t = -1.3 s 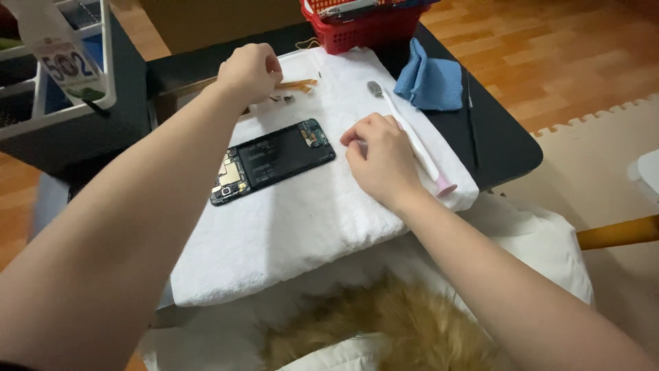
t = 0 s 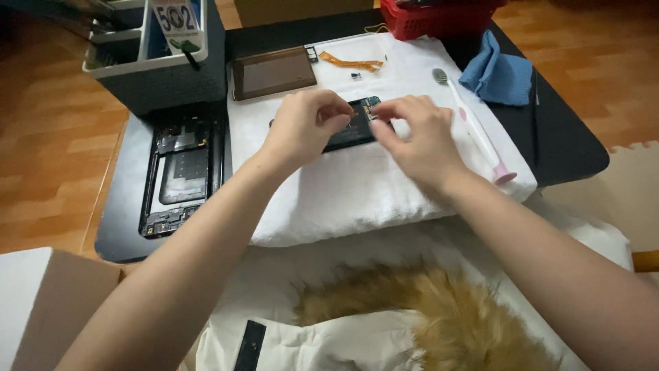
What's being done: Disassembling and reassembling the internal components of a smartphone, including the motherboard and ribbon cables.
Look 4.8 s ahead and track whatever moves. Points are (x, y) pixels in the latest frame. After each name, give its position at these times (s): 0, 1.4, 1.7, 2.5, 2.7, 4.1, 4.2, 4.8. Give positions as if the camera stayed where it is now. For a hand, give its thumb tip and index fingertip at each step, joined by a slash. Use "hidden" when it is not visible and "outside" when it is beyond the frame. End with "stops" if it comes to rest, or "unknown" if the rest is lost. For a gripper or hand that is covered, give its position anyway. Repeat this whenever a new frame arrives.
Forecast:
blue microfiber cloth: (496, 75) (496, 75) (496, 75) (496, 75) (496, 75) (511, 63) (494, 59) (405, 121)
small black camera module: (356, 76) hidden hidden hidden hidden hidden hidden (377, 60)
tiny flex connector piece: (353, 114) (296, 121) (293, 121) (295, 123) (296, 121) hidden hidden hidden
left hand: (344, 120)/(348, 112) (282, 124)/(282, 114) (281, 124)/(282, 115) (284, 126)/(288, 122) (284, 125)/(289, 125) (354, 79)/(355, 76) (355, 72)/(354, 65) (373, 61)/(376, 56)
right hand: (373, 125)/(373, 116) (296, 121)/(313, 127) (296, 121)/(313, 124) (294, 125)/(310, 122) (296, 128)/(314, 121) (514, 17)/(527, 31) (515, 2)/(524, 9) (382, 67)/(383, 66)

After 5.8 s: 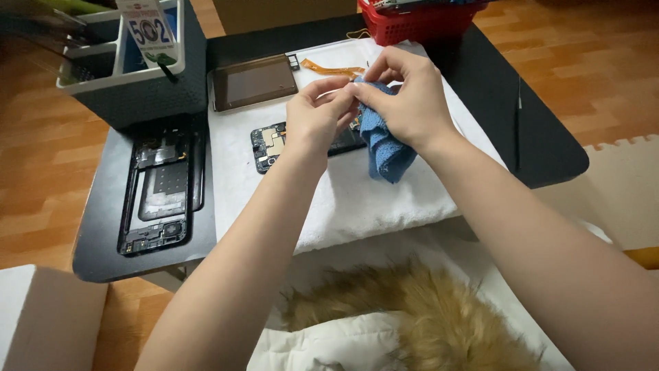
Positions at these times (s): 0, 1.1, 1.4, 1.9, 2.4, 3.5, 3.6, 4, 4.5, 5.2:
blue microfiber cloth: (384, 140) (370, 152) (364, 148) (362, 150) (359, 143) (481, 80) stops
small black camera module: (352, 82) (349, 94) (342, 93) (343, 93) (339, 99) (255, 142) (256, 144) (256, 146) hidden hidden
left hand: (354, 88)/(350, 83) (344, 97)/(331, 98) (339, 100)/(321, 102) (339, 98)/(324, 98) (338, 104)/(318, 108) (249, 146)/(246, 138) (252, 148)/(248, 141) (246, 159)/(247, 149) (254, 178)/(254, 158) (244, 151)/(244, 135)
right hand: (349, 89)/(367, 87) (351, 92)/(355, 95) (351, 92)/(350, 95) (350, 93)/(350, 93) (349, 95)/(350, 99) (303, 143)/(291, 133) (286, 154)/(272, 143) (275, 161)/(273, 156) (274, 161)/(273, 157) (268, 154)/(270, 154)

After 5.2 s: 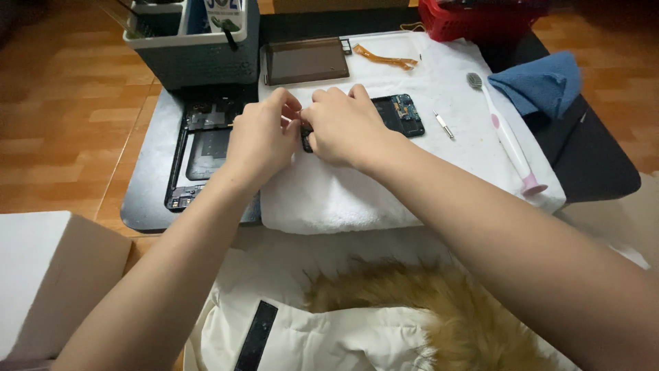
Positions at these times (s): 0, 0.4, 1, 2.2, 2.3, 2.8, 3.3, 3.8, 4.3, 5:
left hand: (294, 126)/(297, 110) (305, 128)/(302, 109) (304, 127)/(305, 108) (308, 131)/(305, 110) (305, 136)/(303, 110) (304, 130)/(304, 106) (305, 127)/(303, 107) (313, 129)/(305, 111) stops
right hand: (317, 132)/(318, 133) (327, 139)/(317, 134) (330, 137)/(316, 131) (434, 126)/(421, 115) (433, 127)/(419, 116) stops

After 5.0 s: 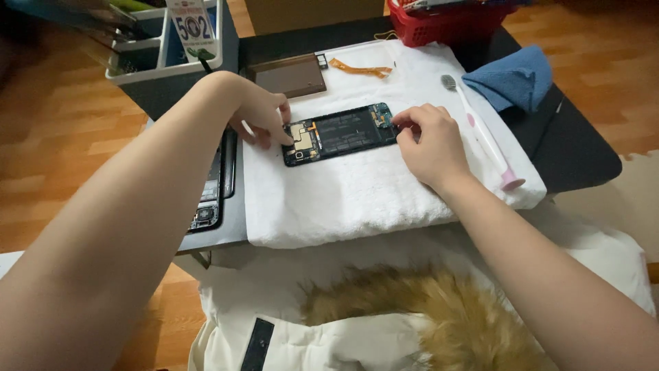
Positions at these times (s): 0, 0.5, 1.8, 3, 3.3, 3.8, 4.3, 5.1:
wide orange ribbon cable: (359, 70) (359, 70) (359, 70) (359, 70) (359, 70) (402, 65) (398, 64) (392, 64)
left hand: (288, 147)/(286, 127) (289, 149)/(287, 125) (288, 148)/(287, 127) (378, 86)/(386, 80) (376, 80)/(377, 86) (380, 80)/(383, 76) (386, 79)/(389, 80) (379, 83)/(379, 78)

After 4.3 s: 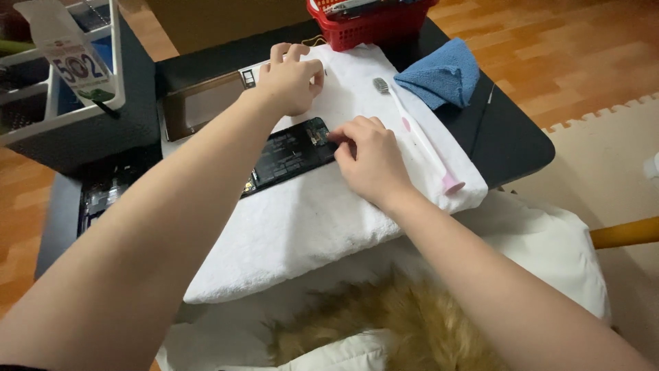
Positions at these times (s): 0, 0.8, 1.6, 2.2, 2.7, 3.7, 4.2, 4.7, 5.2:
wide orange ribbon cable: (310, 83) (302, 84) hidden hidden hidden (297, 164) (261, 184) (226, 185) (213, 195)
left hand: (316, 89)/(320, 89) (309, 94)/(309, 88) (298, 45)/(305, 18) (304, 14)/(308, 20) (303, 24)/(322, 35) (329, 143)/(334, 98) (263, 153)/(271, 150) (238, 159)/(243, 164) (233, 163)/(235, 170)
right hand: (345, 144)/(329, 142) (346, 145)/(330, 143) (346, 145)/(328, 143) (345, 143)/(328, 141) (343, 140)/(329, 128) (339, 122)/(340, 131) (347, 120)/(347, 129) (311, 110)/(317, 118) (302, 126)/(308, 131)

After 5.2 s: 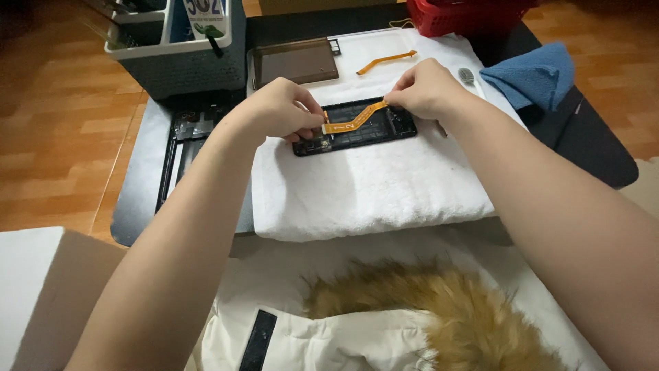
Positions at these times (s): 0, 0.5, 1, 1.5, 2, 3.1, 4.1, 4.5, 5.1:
left hand: (322, 119)/(321, 127) (307, 117)/(319, 115) (327, 124)/(312, 113) (328, 126)/(312, 121) (328, 124)/(308, 124) (325, 126)/(311, 129) (325, 128)/(309, 132) (327, 130)/(306, 133) (325, 134)/(311, 141)
right hand: (387, 100)/(391, 106) (400, 94)/(399, 110) (396, 93)/(397, 105) (391, 97)/(395, 100) (389, 99)/(394, 104) (392, 98)/(397, 104) stops

